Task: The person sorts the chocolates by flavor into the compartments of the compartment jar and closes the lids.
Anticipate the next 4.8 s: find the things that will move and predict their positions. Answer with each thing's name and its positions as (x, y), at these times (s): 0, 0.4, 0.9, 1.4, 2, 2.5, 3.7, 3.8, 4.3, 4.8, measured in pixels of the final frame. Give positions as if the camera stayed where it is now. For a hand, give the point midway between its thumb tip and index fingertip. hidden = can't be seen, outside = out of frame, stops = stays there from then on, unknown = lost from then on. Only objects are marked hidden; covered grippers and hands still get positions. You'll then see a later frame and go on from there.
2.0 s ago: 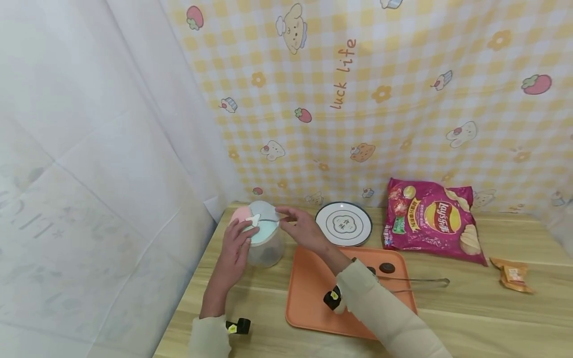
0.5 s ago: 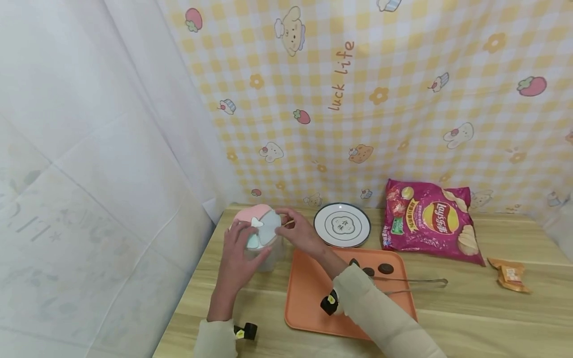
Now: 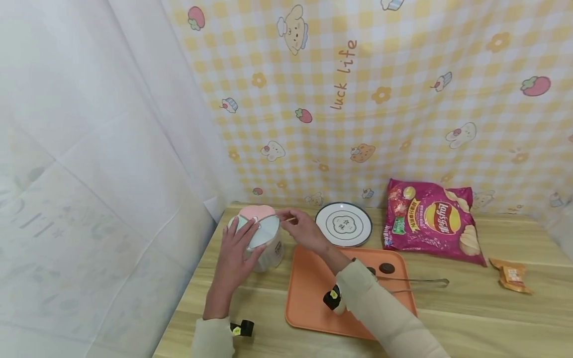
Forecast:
pale blue jar lid flap: (266, 230) (262, 234) (262, 235) (259, 233) (258, 230) (258, 227) (256, 221) stops
left hand: (258, 237) (253, 239) (250, 239) (249, 237) (248, 234) (247, 232) (241, 226) stops
right hand: (274, 219) (267, 225) (267, 227) (266, 224) (276, 227) (325, 249) (417, 286) stops

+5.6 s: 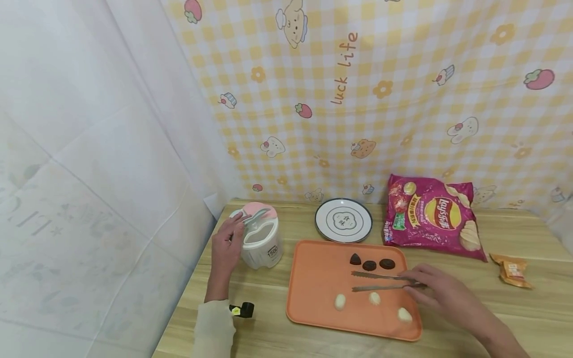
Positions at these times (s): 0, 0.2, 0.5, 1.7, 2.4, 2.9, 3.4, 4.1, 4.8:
metal tongs: (393, 281) (385, 285) (378, 293) (374, 297) (373, 297) (360, 280) (328, 251) (290, 238) (290, 238)
oval white chocolate: (340, 301) (340, 301) (340, 301) (340, 300) (339, 299) (325, 276) (294, 245) (261, 232) (260, 232)
right hand: (402, 289) (393, 292) (384, 298) (379, 304) (379, 305) (369, 287) (337, 258) (296, 245) (294, 244)

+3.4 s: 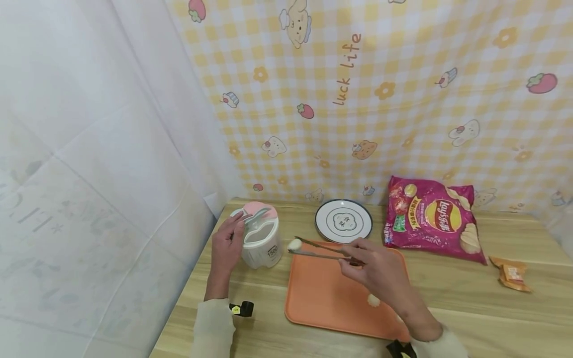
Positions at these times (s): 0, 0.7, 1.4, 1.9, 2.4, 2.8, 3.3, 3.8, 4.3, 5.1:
metal tongs: (329, 252) (291, 238) (291, 239) (292, 240) (320, 254) (355, 269) (395, 293) (407, 296) stops
oval white chocolate: (295, 245) (262, 231) (260, 232) hidden hidden hidden hidden hidden hidden hidden
right hand: (338, 259) (297, 245) (294, 244) (300, 247) (329, 261) (363, 279) (405, 299) (416, 301) stops

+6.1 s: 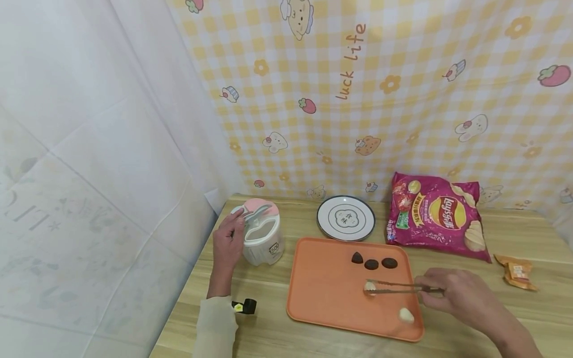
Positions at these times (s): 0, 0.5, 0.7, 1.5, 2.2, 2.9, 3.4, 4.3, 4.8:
metal tongs: (405, 287) (389, 273) (376, 265) (317, 227) (293, 230) (293, 231) (297, 232) (344, 260) (392, 276)
round white chocolate: (371, 288) (353, 274) (341, 265) (285, 225) (264, 224) hidden hidden hidden hidden
right hand: (416, 293) (400, 277) (386, 268) (326, 230) (303, 236) (303, 238) (307, 239) (354, 265) (402, 281)

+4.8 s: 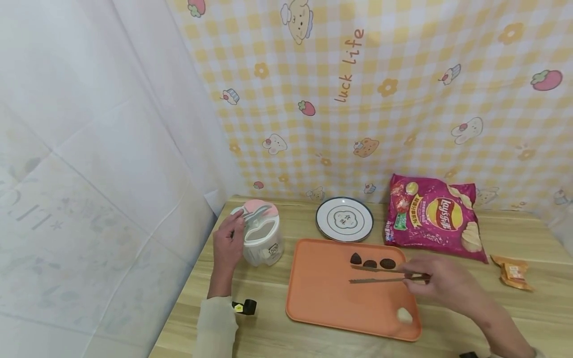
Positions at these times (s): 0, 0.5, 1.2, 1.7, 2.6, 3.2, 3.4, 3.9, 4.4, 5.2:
metal tongs: (390, 275) (415, 286) (433, 303) (438, 308) (436, 309) (431, 304) (424, 295) (392, 264) (354, 248) (301, 236)
teardrop white chocolate: (405, 315) (405, 315) (405, 315) (405, 315) (404, 316) (398, 310) (388, 299) (354, 261) (319, 240) (270, 225)
right hand: (400, 280) (426, 290) (444, 306) (451, 311) (447, 311) (442, 305) (434, 297) (401, 268) (364, 256) (311, 246)

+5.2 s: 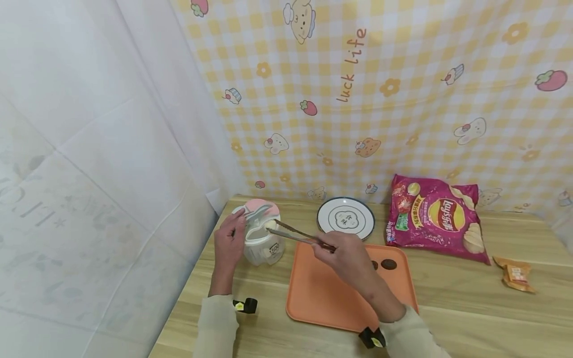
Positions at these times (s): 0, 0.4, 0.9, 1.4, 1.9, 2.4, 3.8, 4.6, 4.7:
metal tongs: (302, 236) (293, 238) (294, 237) (294, 236) (294, 237) (305, 241) (394, 302) stops
right hand: (311, 245) (299, 246) (300, 245) (301, 245) (302, 245) (314, 247) (402, 310) stops

